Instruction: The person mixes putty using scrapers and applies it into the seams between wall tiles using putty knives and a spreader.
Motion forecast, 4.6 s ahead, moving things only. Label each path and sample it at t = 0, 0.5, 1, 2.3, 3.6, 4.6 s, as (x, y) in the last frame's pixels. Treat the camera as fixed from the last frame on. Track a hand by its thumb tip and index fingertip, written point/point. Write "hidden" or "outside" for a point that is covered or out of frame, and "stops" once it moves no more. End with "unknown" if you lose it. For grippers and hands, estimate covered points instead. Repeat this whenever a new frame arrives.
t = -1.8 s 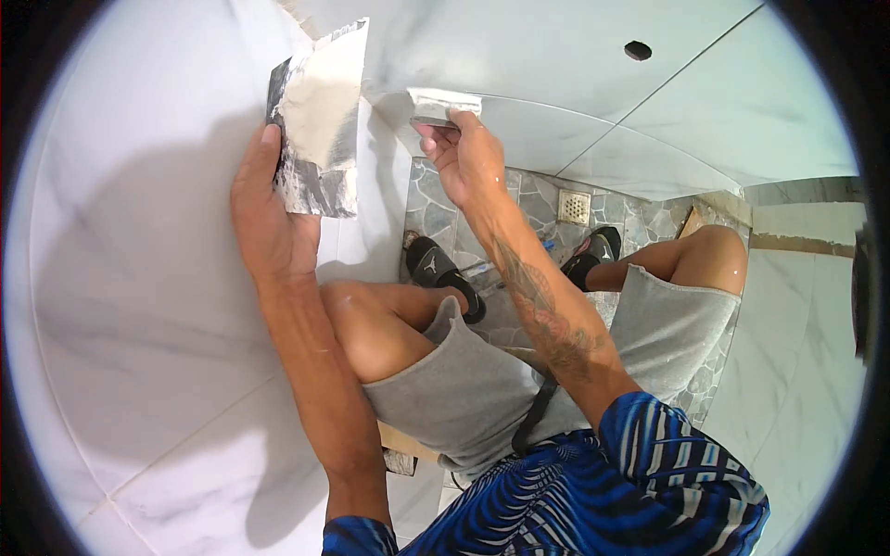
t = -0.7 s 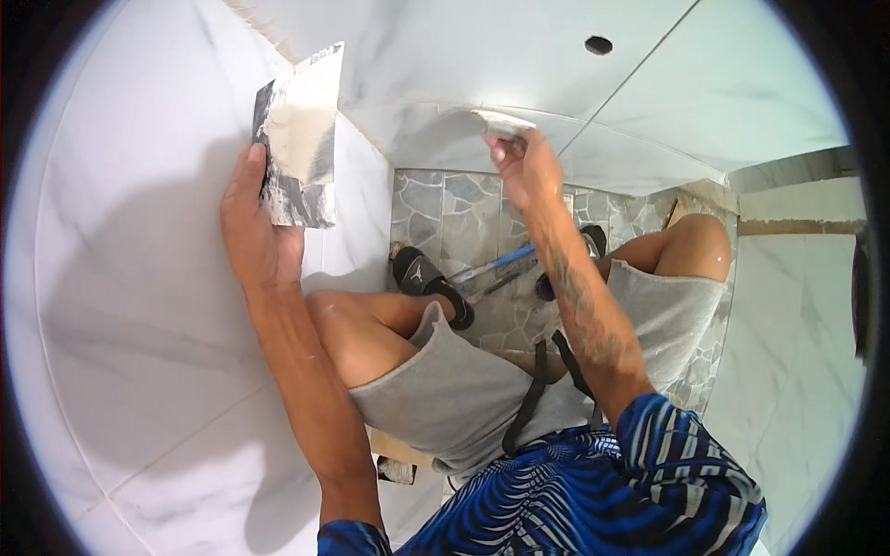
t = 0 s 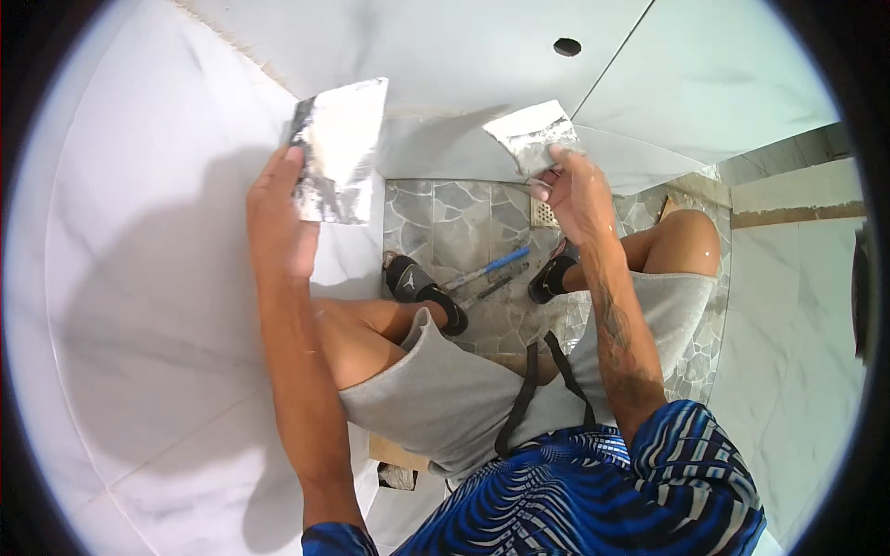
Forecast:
wide metal scraper blade: (337, 153) (414, 167) (390, 151) (357, 153) (368, 150) (538, 154)
small pink-backed putty spreader: (535, 138) (463, 136) (545, 169) (560, 124) (575, 134) (674, 189)
left hand: (293, 150)/(313, 138) (379, 143)/(402, 136) (347, 137)/(366, 126) (318, 142)/(336, 131) (325, 144)/(345, 132) (503, 128)/(520, 123)
right hand: (561, 144)/(545, 142) (534, 169)/(482, 130) (566, 195)/(554, 177) (574, 133)/(567, 130) (599, 148)/(589, 143) (724, 201)/(672, 166)

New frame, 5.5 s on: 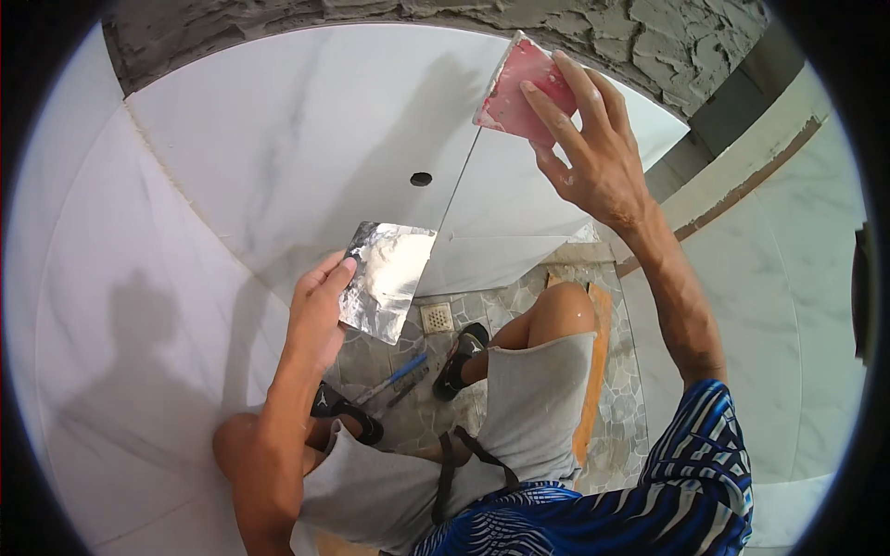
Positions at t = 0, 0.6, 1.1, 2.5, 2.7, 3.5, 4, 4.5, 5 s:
small pink-backed putty spreader: (526, 92) (535, 112) (429, 264) (531, 101) (505, 119) (498, 172) (526, 122) (502, 101) (469, 226)
left hand: (349, 259)/(367, 250) (346, 260)/(365, 252) (352, 257)/(366, 243) (345, 266)/(360, 253) (351, 260)/(366, 247) (342, 257)/(360, 244) (344, 262)/(361, 247) (334, 260)/(352, 245) (336, 252)/(352, 237)
right hand: (549, 138)/(527, 88) (558, 156)/(540, 109) (481, 299)/(440, 252) (556, 149)/(528, 99) (538, 153)/(519, 120) (520, 196)/(511, 168) (533, 166)/(542, 117) (525, 137)/(508, 91) (479, 248)/(477, 237)

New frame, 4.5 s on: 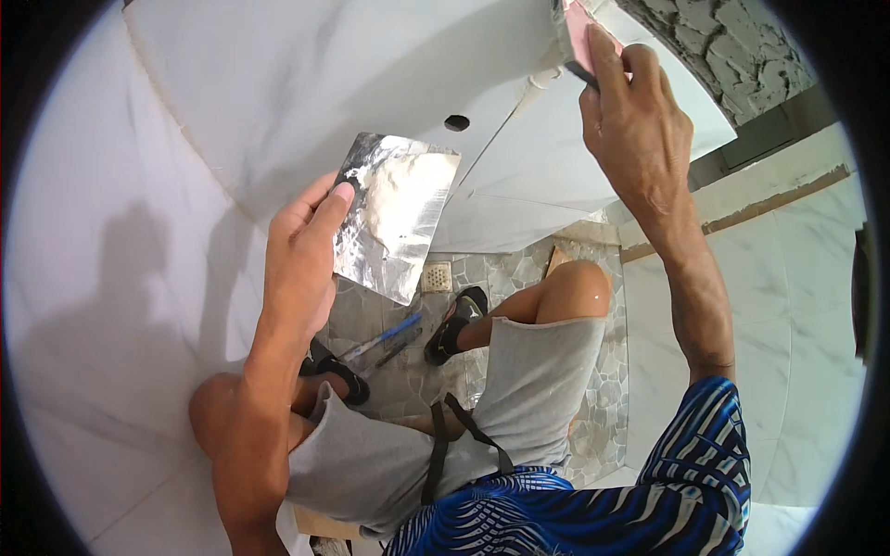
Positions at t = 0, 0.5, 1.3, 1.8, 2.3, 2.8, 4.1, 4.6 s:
wide metal scraper blade: (392, 214) (401, 198) (400, 185) (384, 179) (380, 185) (381, 190) (374, 187) (384, 187)
small pink-backed putty spreader: (581, 42) (498, 177) (459, 219) (552, 181) (673, 59) (677, 26) (688, 74) (666, 41)
left hand: (346, 184)/(368, 171) (353, 172)/(373, 159) (367, 190)/(393, 180) (342, 168)/(352, 147) (335, 175)/(347, 152) (338, 178)/(353, 154) (329, 176)/(340, 151) (336, 173)/(348, 148)
right hand: (597, 86)/(593, 32) (505, 203)/(505, 191) (497, 255)/(470, 192) (561, 217)/(557, 186) (652, 84)/(675, 54) (681, 65)/(687, 32) (696, 95)/(691, 88) (690, 63)/(689, 65)

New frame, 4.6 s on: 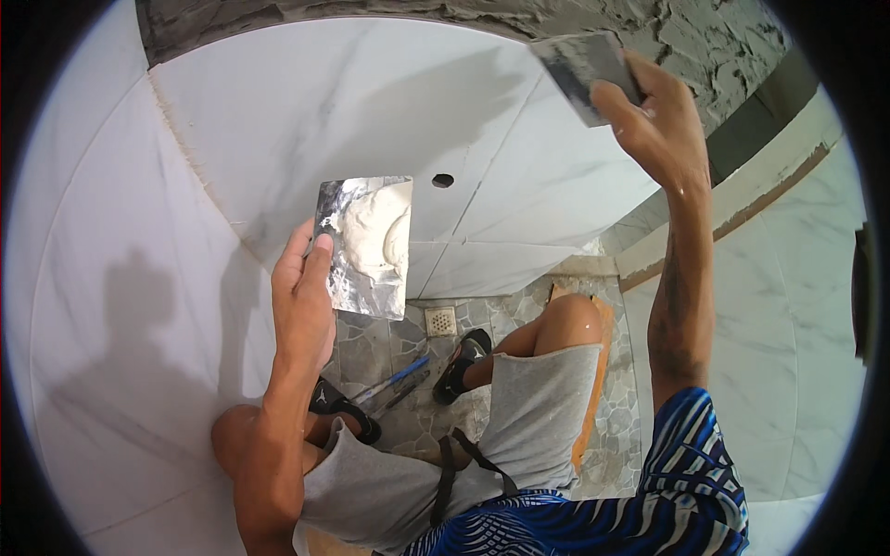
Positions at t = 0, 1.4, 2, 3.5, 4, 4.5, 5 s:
wide metal scraper blade: (364, 246) (351, 239) (315, 220) (354, 292) (370, 301) (341, 402) (323, 436)
small pink-backed putty spreader: (587, 76) (486, 136) (493, 274) (280, 113) (210, 83) (276, 177) (294, 250)
left hand: (325, 238)/(335, 215) (306, 228)/(321, 210) (271, 215)/(285, 195) (325, 274)/(334, 262) (338, 284)/(344, 274) (307, 401)/(308, 376) (282, 447)/(284, 418)
right hand: (609, 93)/(616, 92) (516, 144)/(494, 106) (488, 277)/(489, 275) (319, 147)/(294, 107) (239, 95)/(229, 86) (270, 200)/(266, 187) (292, 271)/(286, 259)

